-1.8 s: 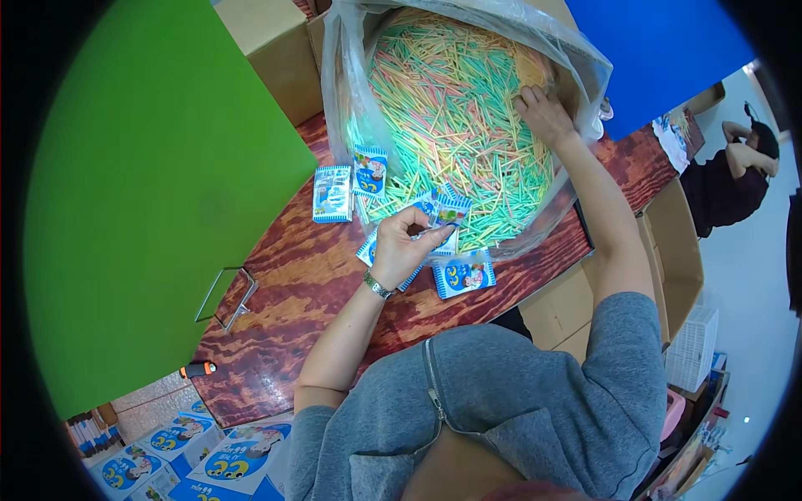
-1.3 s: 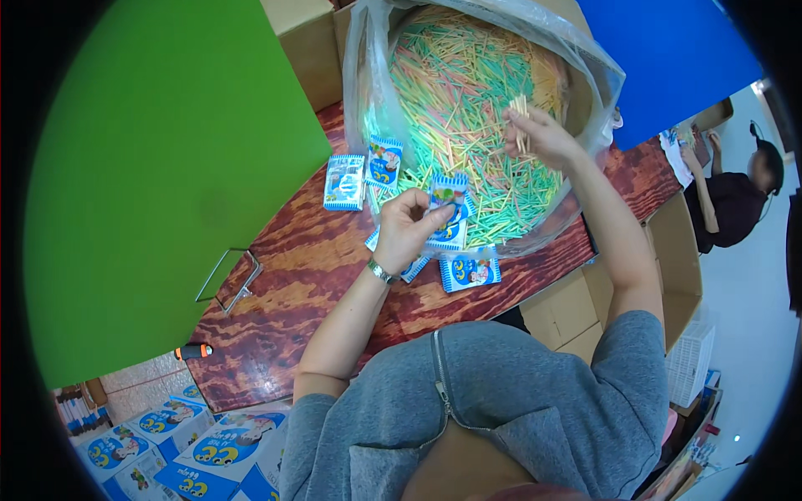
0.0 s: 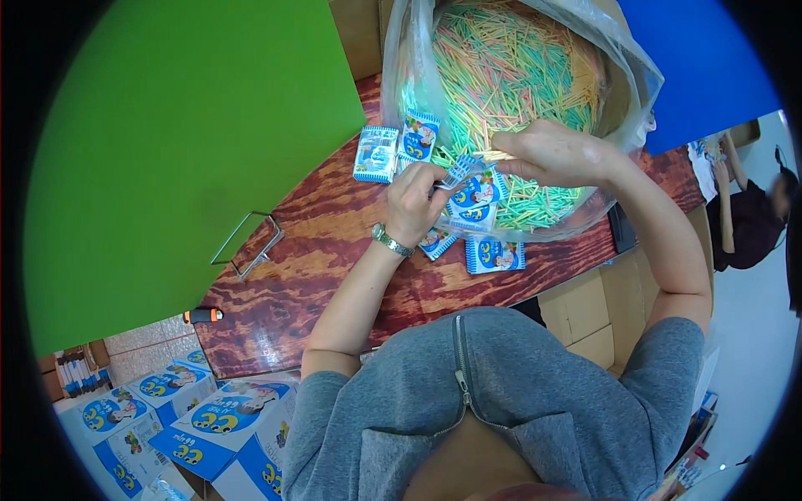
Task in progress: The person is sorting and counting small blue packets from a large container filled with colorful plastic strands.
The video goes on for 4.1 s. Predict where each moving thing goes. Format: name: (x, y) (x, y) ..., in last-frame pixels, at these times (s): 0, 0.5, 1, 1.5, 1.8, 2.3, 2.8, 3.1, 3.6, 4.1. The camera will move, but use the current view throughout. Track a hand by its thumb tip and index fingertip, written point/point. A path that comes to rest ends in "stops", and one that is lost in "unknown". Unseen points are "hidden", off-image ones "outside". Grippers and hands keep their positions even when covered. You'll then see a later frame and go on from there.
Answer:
small blue candy packet: (459, 173) (467, 179) (431, 152) (420, 140) stops
small blue candy packet: (475, 194) (475, 194) (475, 194) (475, 194) (483, 195) (507, 185) (522, 187) (523, 194) (510, 190) (522, 156)
bunch of pastel candy straws: hidden hidden hidden hidden hidden hidden hidden hidden (578, 132) (515, 204)
left hand: (451, 186)/(442, 178) (454, 187)/(457, 172) (430, 167)/(424, 156) (433, 169)/(430, 153) (470, 185)/(468, 162) (475, 190)/(473, 190) (498, 207)/(478, 206) (498, 215)/(482, 212) (488, 207)/(479, 206) (501, 172)/(508, 165)
right hand: (505, 170)/(509, 156) (507, 186)/(513, 160) (446, 164)/(445, 141) (491, 176)/(506, 168) (499, 170)/(505, 163) (491, 184)/(498, 177) (584, 146)/(589, 141) (576, 140)/(590, 139) (576, 140)/(584, 136) (500, 175)/(487, 178)

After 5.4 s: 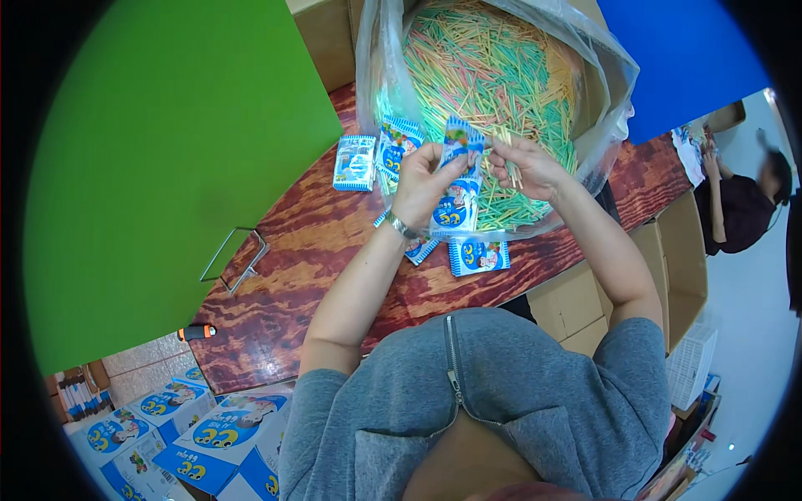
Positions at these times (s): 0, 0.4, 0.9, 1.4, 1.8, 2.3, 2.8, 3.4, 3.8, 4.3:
small blue candy packet: (462, 149) (449, 177) (429, 172) (430, 180) (436, 177) (428, 160) (415, 183) (404, 171) (384, 155) (402, 150)
bunch of pastel candy straws: (506, 153) (494, 115) (480, 127) (458, 165) (462, 165) hidden hidden hidden hidden hidden
left hand: (465, 157)/(461, 161) (442, 186)/(426, 185) (429, 183)/(413, 185) (420, 185)/(414, 175) (426, 187)/(424, 174) (438, 177)/(428, 161) (438, 187)/(434, 170) (410, 176)/(415, 171) (391, 168)/(381, 154) (415, 181)/(412, 164)
right hand: (495, 138)/(487, 147) (485, 112)/(478, 122) (464, 139)/(461, 135) (458, 186)/(427, 135) (467, 190)/(422, 134) (454, 164)/(419, 111) (403, 164)/(379, 122) (400, 153)/(384, 104) (411, 157)/(406, 131) (461, 178)/(462, 166)

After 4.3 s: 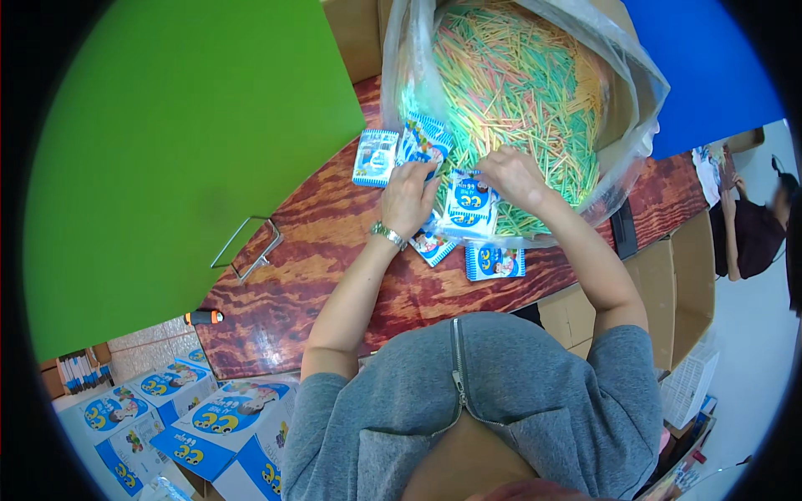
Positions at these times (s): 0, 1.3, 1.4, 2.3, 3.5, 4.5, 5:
small blue candy packet: (471, 197) (451, 151) (454, 158) (449, 185) (443, 181) (498, 125) (459, 151)
bunch of pastel candy straws: hidden hidden hidden hidden hidden (516, 173) (504, 95)
left hand: (436, 181)/(435, 164) (453, 169)/(439, 175) (454, 177)/(440, 183) (448, 204)/(444, 202) (450, 198)/(444, 197) (503, 126)/(502, 125) (471, 158)/(473, 142)
right hand: (483, 181)/(484, 169) (459, 77)/(451, 74) (465, 26)/(459, 21) outside outside (494, 150)/(487, 154) (498, 108)/(479, 114)

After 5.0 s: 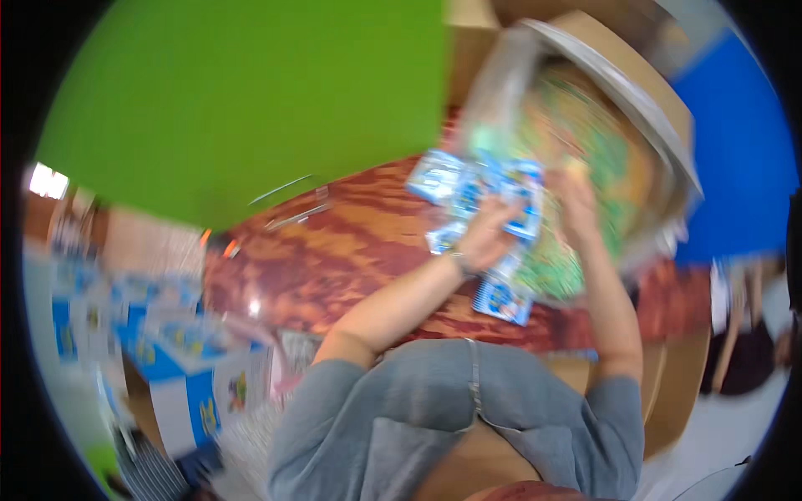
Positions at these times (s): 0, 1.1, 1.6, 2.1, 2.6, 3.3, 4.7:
small blue candy packet: (521, 198) (507, 215) (502, 212) (506, 212) (485, 190) (492, 177) (492, 177)
small blue candy packet: (508, 249) (508, 249) (508, 249) (508, 249) (508, 249) (513, 239) (512, 205)
bunch of pastel candy straws: (574, 170) (533, 211) (531, 208) hidden hidden hidden hidden
left hand: (527, 209)/(534, 198) (494, 221)/(494, 209) (491, 220)/(491, 208) (497, 218)/(501, 201) (468, 199)/(471, 193) (493, 220)/(496, 205) (505, 229)/(498, 228)
right hand: (565, 178)/(548, 178) (550, 222)/(555, 212) (542, 220)/(553, 212) (529, 224)/(535, 202) (495, 195)/(497, 177) (531, 233)/(536, 224) (593, 69)/(605, 55)

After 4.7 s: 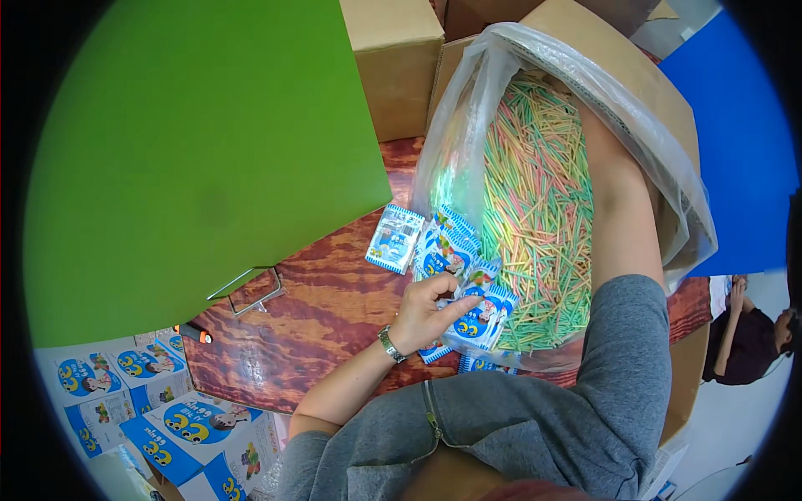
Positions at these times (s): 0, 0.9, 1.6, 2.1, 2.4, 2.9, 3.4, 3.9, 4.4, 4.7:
small blue candy packet: (476, 279) (502, 236) (465, 272) (481, 279) (461, 262) (449, 245) (444, 238) stops
small blue candy packet: (477, 316) (477, 316) (477, 316) (477, 316) (477, 316) (477, 316) (488, 303) (491, 261) (471, 266) (471, 262)
left hand: (472, 301)/(463, 300) (506, 237)/(514, 232) (472, 279)/(457, 274) (469, 283)/(461, 272) (448, 275)/(448, 256) (454, 282)/(456, 266) (486, 296)/(480, 271) (494, 279)/(477, 276) (467, 285)/(454, 277) (468, 284)/(456, 275)
right hand: (560, 62)/(573, 40) (511, 261)/(503, 268) (524, 286)/(537, 270) (509, 294)/(504, 252) (471, 278)/(461, 237) (490, 293)/(501, 272) (515, 273)/(516, 265) (502, 264)/(496, 243) (548, 53)/(554, 32) (523, 46)/(529, 30)

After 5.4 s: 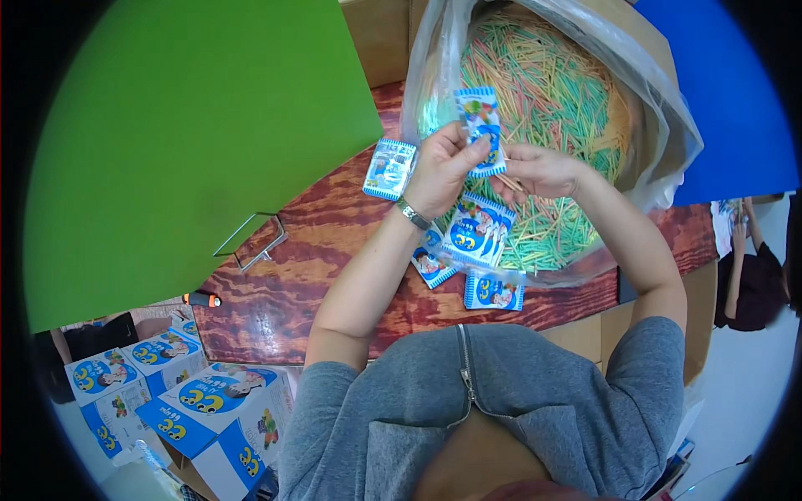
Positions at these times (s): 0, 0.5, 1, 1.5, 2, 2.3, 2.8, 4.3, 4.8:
small blue candy packet: (480, 132) (453, 174) (451, 173) (418, 172) (436, 183) (433, 185) (444, 180) (438, 175) (438, 175)
small blue candy packet: (475, 229) (475, 229) (475, 229) (475, 229) (475, 229) (475, 229) (475, 229) (477, 222) (483, 198)
bunch of pastel candy straws: (509, 182) (514, 143) (489, 161) (448, 149) (466, 164) (466, 166) hidden hidden hidden
left hand: (488, 140)/(490, 136) (454, 191)/(443, 181) (453, 193)/(444, 180) (429, 195)/(421, 181) (435, 198)/(420, 189) (434, 197)/(418, 187) (433, 202)/(427, 184) (470, 219)/(455, 216) (474, 207)/(465, 211)
right hand: (499, 162)/(493, 172) (520, 162)/(524, 158) (502, 172)/(501, 153) (471, 160)/(484, 148) (494, 166)/(492, 153) (493, 171)/(493, 157) (471, 197)/(459, 151) (509, 193)/(516, 193) (489, 192)/(504, 184)

